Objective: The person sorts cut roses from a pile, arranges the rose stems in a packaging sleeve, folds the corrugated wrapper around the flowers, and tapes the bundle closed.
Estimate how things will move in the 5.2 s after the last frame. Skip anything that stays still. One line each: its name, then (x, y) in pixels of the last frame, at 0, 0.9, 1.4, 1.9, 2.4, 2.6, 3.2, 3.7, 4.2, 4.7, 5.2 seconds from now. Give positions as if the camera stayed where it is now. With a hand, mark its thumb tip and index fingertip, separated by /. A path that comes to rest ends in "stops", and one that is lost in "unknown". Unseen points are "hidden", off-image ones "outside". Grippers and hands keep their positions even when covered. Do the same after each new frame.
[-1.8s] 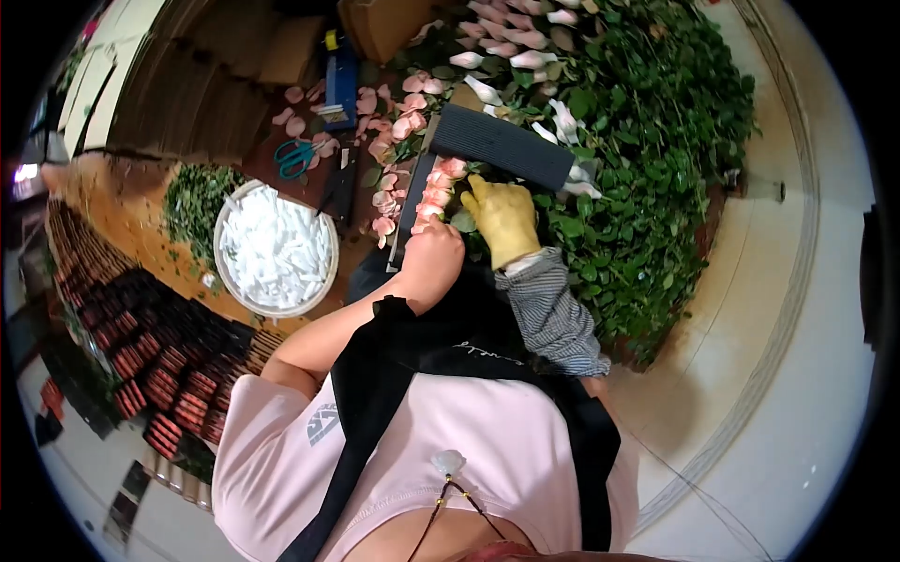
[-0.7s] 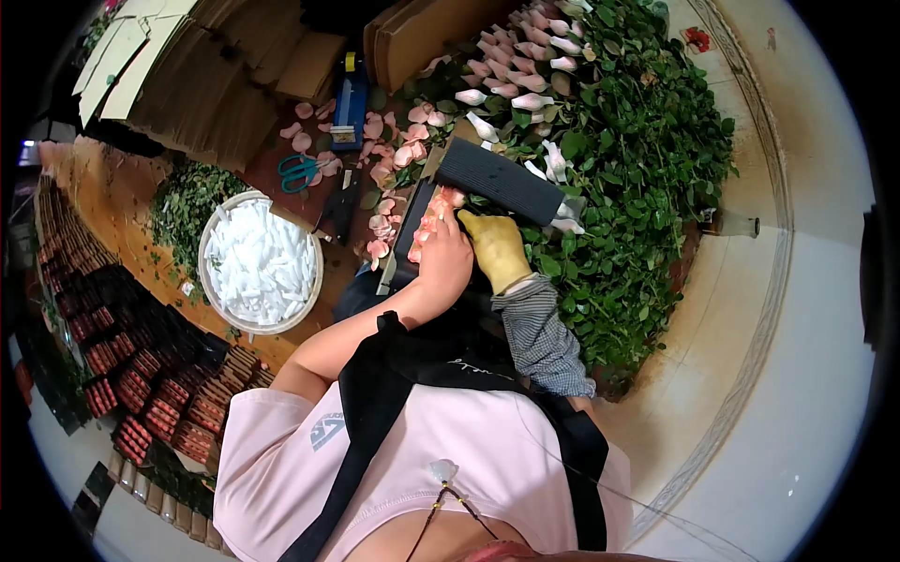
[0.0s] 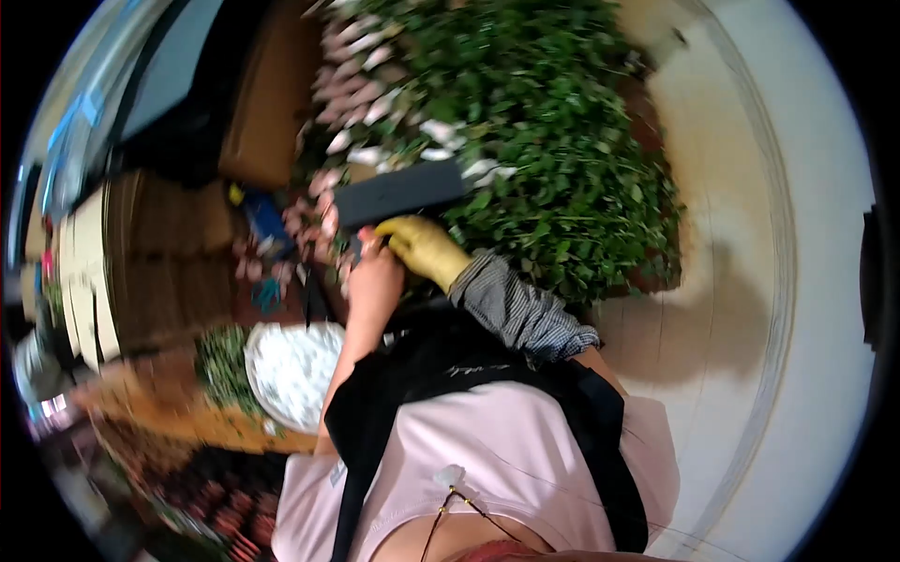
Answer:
black corrugated wrapper: (411, 239) (407, 255) (406, 259) (406, 256) (414, 259) (425, 233) stops
small brown cardboard piece: (208, 215) (208, 215) (210, 211) (213, 254) (378, 261) (390, 261) (393, 253) (396, 248) (394, 250) (393, 250) (402, 239)
rose stem with netted bud: hidden hidden hidden hidden hidden hidden hidden hidden (491, 43) (478, 16) (517, 243)
left hand: (391, 263)/(386, 262) (328, 262)/(338, 252) (235, 217)/(200, 231) (237, 271)/(234, 265) (371, 270)/(375, 272) (386, 268)/(374, 272) (422, 314)/(392, 276) (410, 315)/(395, 277) (415, 313)/(402, 283) (415, 314)/(400, 285) (357, 236)/(380, 245)
right hand: (393, 241)/(380, 230) (403, 274)/(380, 231) (396, 266)/(376, 228) (396, 258)/(379, 225) (404, 255)/(391, 236) (426, 246)/(419, 233) (412, 263)/(386, 234) (460, 35)/(461, 32) (506, 61)/(508, 44) (485, 19)/(473, 4) (565, 238)/(550, 212)

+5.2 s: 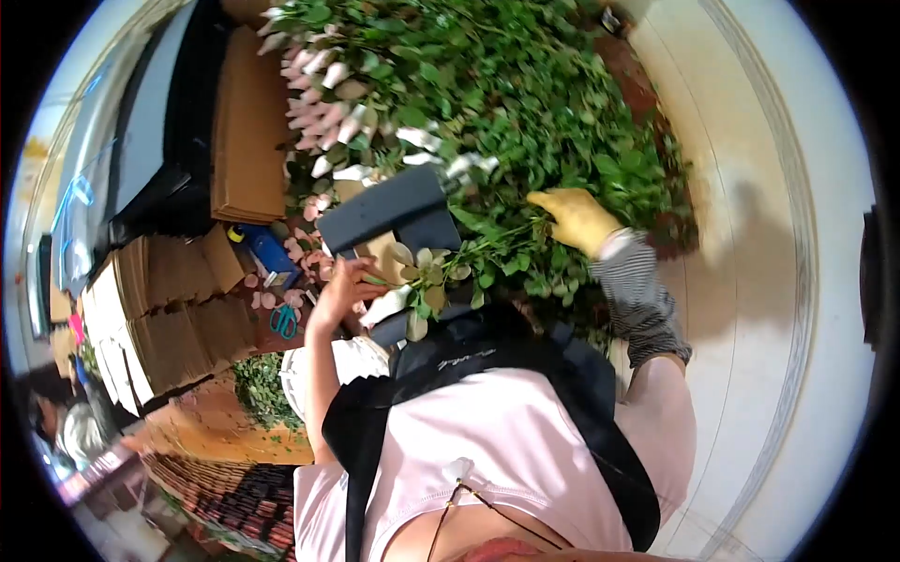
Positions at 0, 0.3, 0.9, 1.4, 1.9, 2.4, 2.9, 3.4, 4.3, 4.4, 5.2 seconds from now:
rose stem with netted bud: (506, 236) (504, 245) (537, 243) (501, 231) (489, 250) (543, 128) hidden hidden hidden hidden hidden
rose stem with netted bud: hidden hidden hidden hidden hidden hidden (448, 1) outside (519, 258) (516, 252) (506, 256)
rose stem with netted bud: hidden hidden hidden hidden hidden hidden hidden hidden hidden (540, 116) (490, 82)
left hand: (347, 258)/(373, 260) (404, 300)/(397, 284) (398, 306)/(399, 294) (394, 311)/(401, 297) (399, 304)/(394, 288) (415, 327)/(405, 291) (412, 321)/(405, 288) (414, 320)/(403, 283) (407, 311)/(404, 295) (408, 310)/(403, 295) (401, 298)/(398, 289)
right hand: (556, 222)/(535, 198) (501, 251)/(486, 228) (540, 242)/(531, 223) (498, 231)/(490, 232) (486, 253)/(479, 253) (531, 136)/(525, 117) (477, 25)/(479, 7) outside (613, 192)/(609, 179) (604, 152)/(603, 130) (521, 75)/(517, 74)

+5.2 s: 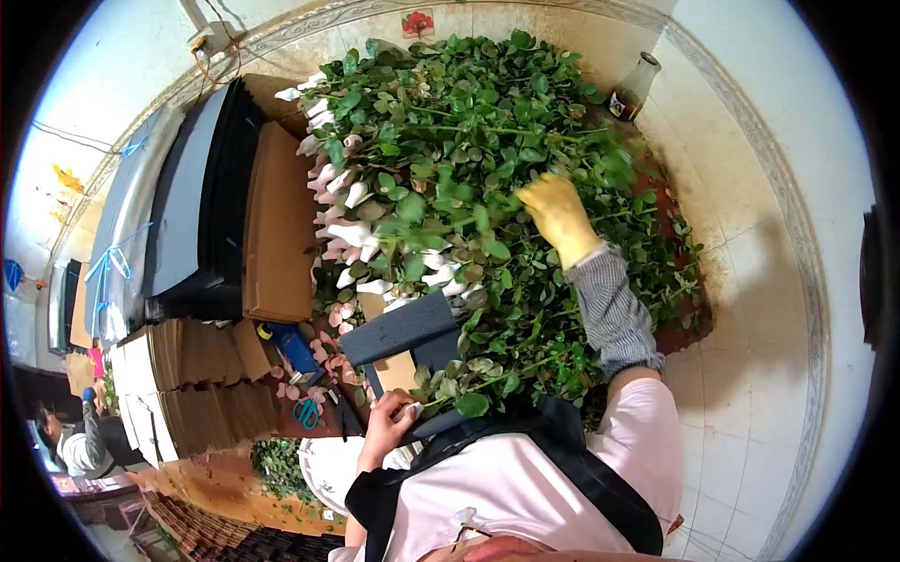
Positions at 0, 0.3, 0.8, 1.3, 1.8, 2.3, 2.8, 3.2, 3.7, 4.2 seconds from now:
rose stem with netted bud: (499, 204) (541, 239) hidden hidden hidden hidden hidden hidden hidden hidden
rose stem with netted bud: hidden hidden (427, 117) (519, 350) (520, 362) hidden hidden hidden hidden hidden
rose stem with netted bud: hidden hidden hidden hidden hidden (415, 107) (522, 328) (522, 353) (500, 358) (502, 360)
bunch of leafy roses: hidden hidden hidden hidden hidden hidden hidden hidden (430, 176) (426, 118)
right hand: (527, 200)/(523, 199) (559, 238)/(556, 229) (434, 122)/(426, 116) (552, 337)/(539, 332) (524, 288)/(510, 261) (427, 115)/(417, 106) (569, 316)/(550, 310) (564, 340)/(557, 327) (445, 175)/(433, 160) (463, 108)/(460, 93)

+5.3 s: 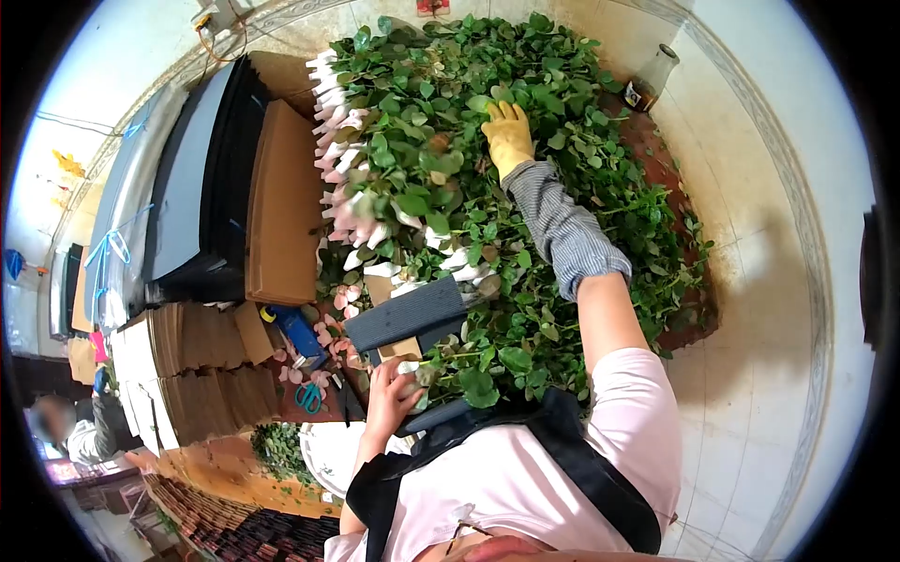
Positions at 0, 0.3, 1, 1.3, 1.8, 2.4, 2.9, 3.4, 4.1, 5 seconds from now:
bunch of leafy roses: (443, 169) (445, 123) (453, 211) hidden hidden hidden hidden hidden hidden hidden
rose stem with netted bud: hidden hidden (611, 135) (749, 328) hidden hidden hidden hidden hidden hidden
rose stem with netted bud: hidden hidden hidden hidden hidden (503, 240) (513, 336) (498, 341) (513, 331) (517, 332)
pink rose stem: hidden hidden hidden hidden hidden hidden hidden (462, 148) (721, 90) (598, 130)
left hand: (420, 393)/(412, 379) (421, 393)/(412, 380) (417, 392)/(411, 377) (419, 392)/(411, 379) (419, 392)/(411, 380) (418, 392)/(404, 363) stops
right hand: (496, 134)/(490, 129) (510, 102)/(500, 85) (660, 174)/(658, 162) (746, 355)/(759, 353) (617, 217)/(624, 193) (562, 220)/(554, 221) (545, 337)/(539, 333) (472, 164)/(462, 142) (641, 104)/(654, 98) (632, 156)/(627, 147)

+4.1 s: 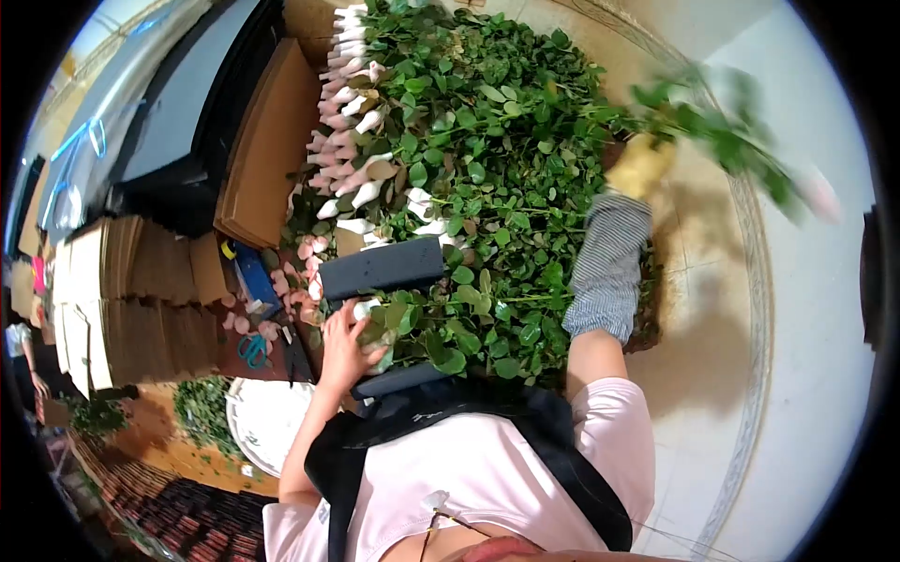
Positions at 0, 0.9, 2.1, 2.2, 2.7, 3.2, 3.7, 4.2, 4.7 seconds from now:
pink rose stem: (710, 133) (593, 141) hidden hidden hidden hidden hidden hidden hidden
rose stem with netted bud: hidden (552, 187) (529, 185) (581, 168) (505, 278) (461, 308) (463, 310) (468, 301) (447, 290)
white mesh bud sleeve: hidden (459, 180) (433, 244) (486, 200) (379, 347) (349, 300) (351, 304) (365, 301) (365, 305)
left hand: (381, 350)/(369, 322) (379, 346)/(367, 318) (379, 346)/(368, 317) (379, 345)/(367, 317) (378, 348)/(365, 309) (380, 347)/(374, 318) (376, 345)/(372, 316) (376, 349)/(371, 320) (337, 355)/(340, 354)
right hand: (640, 128)/(651, 126) (617, 169)/(613, 162) (557, 172)/(549, 166) (614, 165)/(610, 153) (552, 272)/(551, 271) (494, 306)/(492, 296) (498, 311)/(491, 292) (510, 314)/(506, 285) (382, 371)/(362, 359)

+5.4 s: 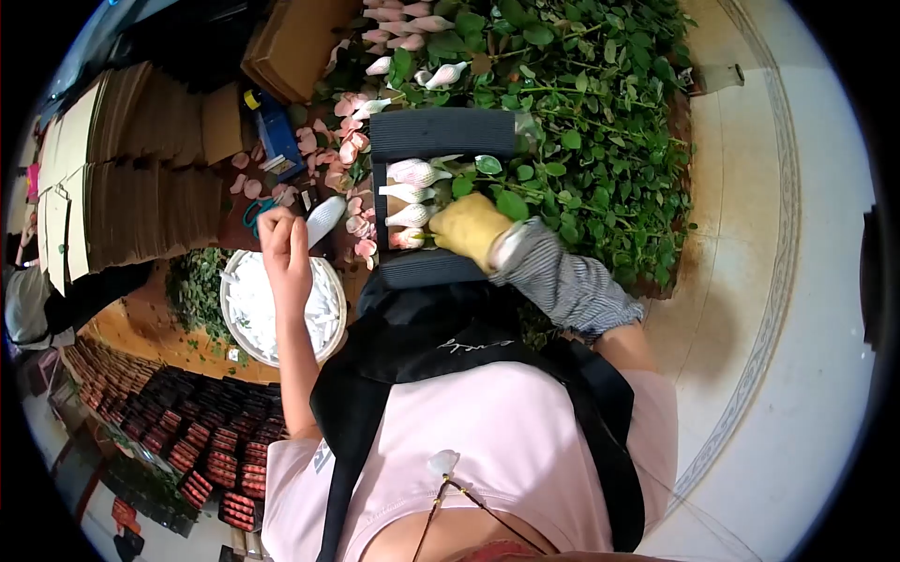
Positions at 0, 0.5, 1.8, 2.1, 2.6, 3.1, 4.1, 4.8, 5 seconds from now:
white mesh bud sleeve: (405, 192) (405, 192) (419, 167) (415, 171) hidden hidden hidden hidden hidden
left hand: (297, 219)/(302, 228) (398, 218)/(387, 226) (412, 190)/(401, 184) (380, 184)/(376, 177) (427, 168)/(409, 177) (397, 189)/(391, 192) (372, 209)/(361, 196) (409, 200)/(412, 192) (323, 180)/(323, 200)
right hand: (444, 237)/(442, 233) (447, 214)/(447, 214) (452, 187)/(455, 195) (444, 180)/(458, 185) (453, 186)/(458, 191) (449, 174)/(448, 168) (445, 181)/(456, 178) stops

